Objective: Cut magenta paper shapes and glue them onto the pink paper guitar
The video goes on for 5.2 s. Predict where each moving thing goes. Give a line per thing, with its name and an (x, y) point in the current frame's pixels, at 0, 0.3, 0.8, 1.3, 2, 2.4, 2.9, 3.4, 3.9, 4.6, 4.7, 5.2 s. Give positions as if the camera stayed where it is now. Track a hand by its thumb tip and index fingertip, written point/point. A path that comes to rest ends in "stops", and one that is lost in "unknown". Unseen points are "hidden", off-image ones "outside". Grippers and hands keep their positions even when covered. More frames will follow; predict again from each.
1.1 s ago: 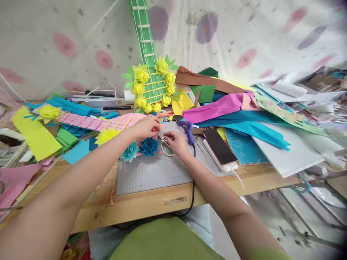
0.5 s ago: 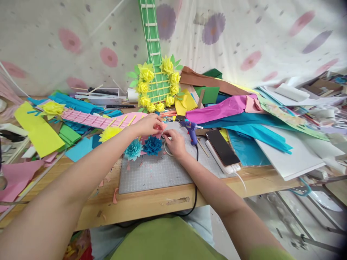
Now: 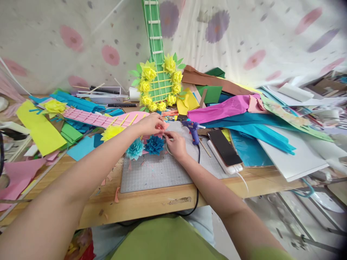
left hand: (163, 131)/(163, 131) (162, 131)/(163, 131) (162, 130)/(163, 131) (161, 135)/(164, 130) (158, 127)/(162, 119) (123, 109)/(126, 114) (88, 126)/(93, 134) (89, 127)/(94, 132) (161, 141)/(164, 131) (163, 133)/(166, 132) (161, 133)/(162, 133) (165, 131)/(165, 130)
right hand: (166, 136)/(163, 134) (167, 136)/(164, 132) (168, 138)/(167, 129) (168, 138)/(166, 127) (173, 136)/(170, 126) (178, 136)/(176, 134) (165, 131)/(168, 126) (170, 127)/(171, 124) (165, 144)/(161, 134) (176, 131)/(173, 128) (177, 133)/(174, 130) (174, 143)/(175, 139)

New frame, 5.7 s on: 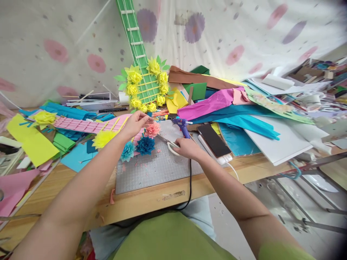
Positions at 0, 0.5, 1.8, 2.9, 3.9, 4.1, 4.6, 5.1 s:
white-handled scissors: (170, 144) (177, 138) (171, 134) (172, 135) (174, 135) (170, 140) (167, 138) (169, 138)
left hand: (149, 117)/(148, 118) (155, 129)/(152, 127) (146, 108)/(142, 115) (147, 115)/(145, 118) (132, 92)/(130, 101) (92, 80)/(95, 93) (130, 114)/(127, 120) (148, 137)/(142, 138)
right hand: (174, 147)/(176, 148) (176, 146)/(181, 139) (168, 142)/(173, 137) (171, 141)/(175, 140) (172, 142)/(176, 139) (170, 148)/(173, 142) (168, 145)/(172, 144) (169, 143)/(173, 140)

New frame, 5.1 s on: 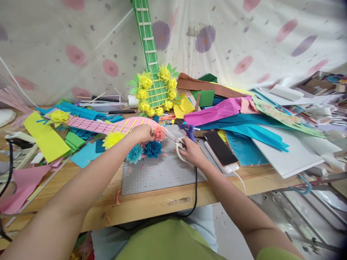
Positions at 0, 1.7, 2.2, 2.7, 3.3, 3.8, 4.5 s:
white-handled scissors: (177, 142) (176, 151) (168, 147) (167, 147) (176, 143) stops
left hand: (156, 140)/(150, 141) (139, 118)/(135, 126) unknown
right hand: (176, 148)/(180, 145) (174, 156)/(181, 157) (169, 153)/(178, 153) (170, 154)/(178, 151) (179, 149)/(184, 149) (179, 149)/(184, 150) (179, 147)/(183, 145)

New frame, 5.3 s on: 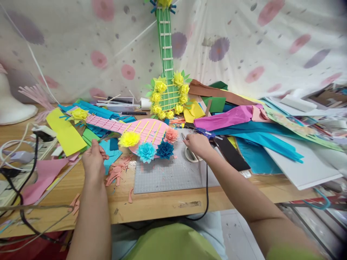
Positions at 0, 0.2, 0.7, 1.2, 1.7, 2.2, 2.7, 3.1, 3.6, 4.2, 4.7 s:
pink paper guitar: (131, 129) (131, 129) (131, 129) (131, 129) (130, 127) (137, 120) stops
left hand: (96, 139)/(102, 150) (99, 140)/(100, 140) (97, 135)/(101, 137) (114, 135)/(113, 135) (116, 123)/(115, 125) (131, 104)/(128, 103) (151, 134)/(146, 132) (149, 149)/(149, 147) (152, 150)/(152, 149) (156, 149)/(158, 148) (154, 152)/(157, 150)
right hand: (184, 141)/(186, 142) (181, 133)/(178, 131) (179, 123)/(176, 124) (170, 116)/(166, 123) (164, 125)/(163, 125) (166, 134)/(165, 133) (171, 133)/(172, 132) (162, 151)/(160, 150) (160, 148)/(158, 145) (160, 152)/(160, 151) (169, 151)/(168, 149)

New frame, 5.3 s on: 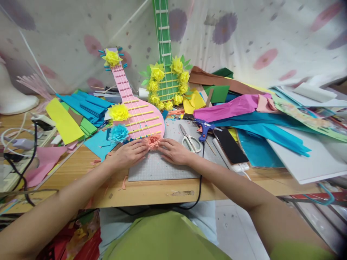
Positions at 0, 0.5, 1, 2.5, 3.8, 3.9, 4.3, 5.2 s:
left hand: (144, 156)/(152, 153) (153, 146)/(153, 145) (147, 147)/(148, 149) (153, 144)/(153, 139) (142, 149)/(150, 149) (139, 150)/(148, 150) (141, 152)/(153, 149) (87, 116)/(86, 112)
right hand: (163, 157)/(156, 150) (155, 145)/(155, 143) (159, 148)/(159, 146) (157, 143)/(156, 136) (162, 150)/(155, 146) (165, 150)/(158, 146) (163, 152)/(155, 146) (168, 129)/(168, 126)

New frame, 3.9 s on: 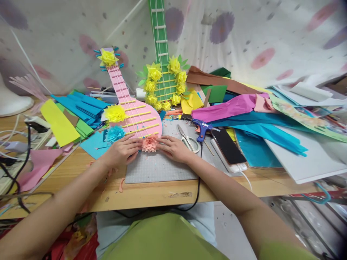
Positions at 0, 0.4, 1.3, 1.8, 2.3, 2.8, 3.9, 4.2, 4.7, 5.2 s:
pink paper guitar: (131, 110) (131, 110) (131, 110) (128, 109) (116, 131) (119, 133) (90, 126) stops
magenta paper sheet: (225, 108) (225, 108) (225, 108) (225, 108) (225, 108) (225, 108) (215, 95) (176, 116) (176, 123) (176, 124)
left hand: (136, 152)/(145, 152) (138, 154)/(150, 151) (82, 118)/(81, 114) (75, 121)/(84, 127) (88, 123)/(82, 117) (81, 127)/(81, 115) (76, 119)/(88, 112) (75, 120)/(88, 114) (102, 114)/(104, 101) (164, 132)/(164, 131)
right hand: (162, 151)/(155, 147) (161, 154)/(152, 148) (165, 129)/(166, 127) (157, 120)/(155, 123) (150, 123)/(150, 127) (167, 121)/(167, 122) (212, 96)/(220, 93) (170, 119)/(177, 114) (176, 125)/(182, 121) (178, 127)/(184, 124)

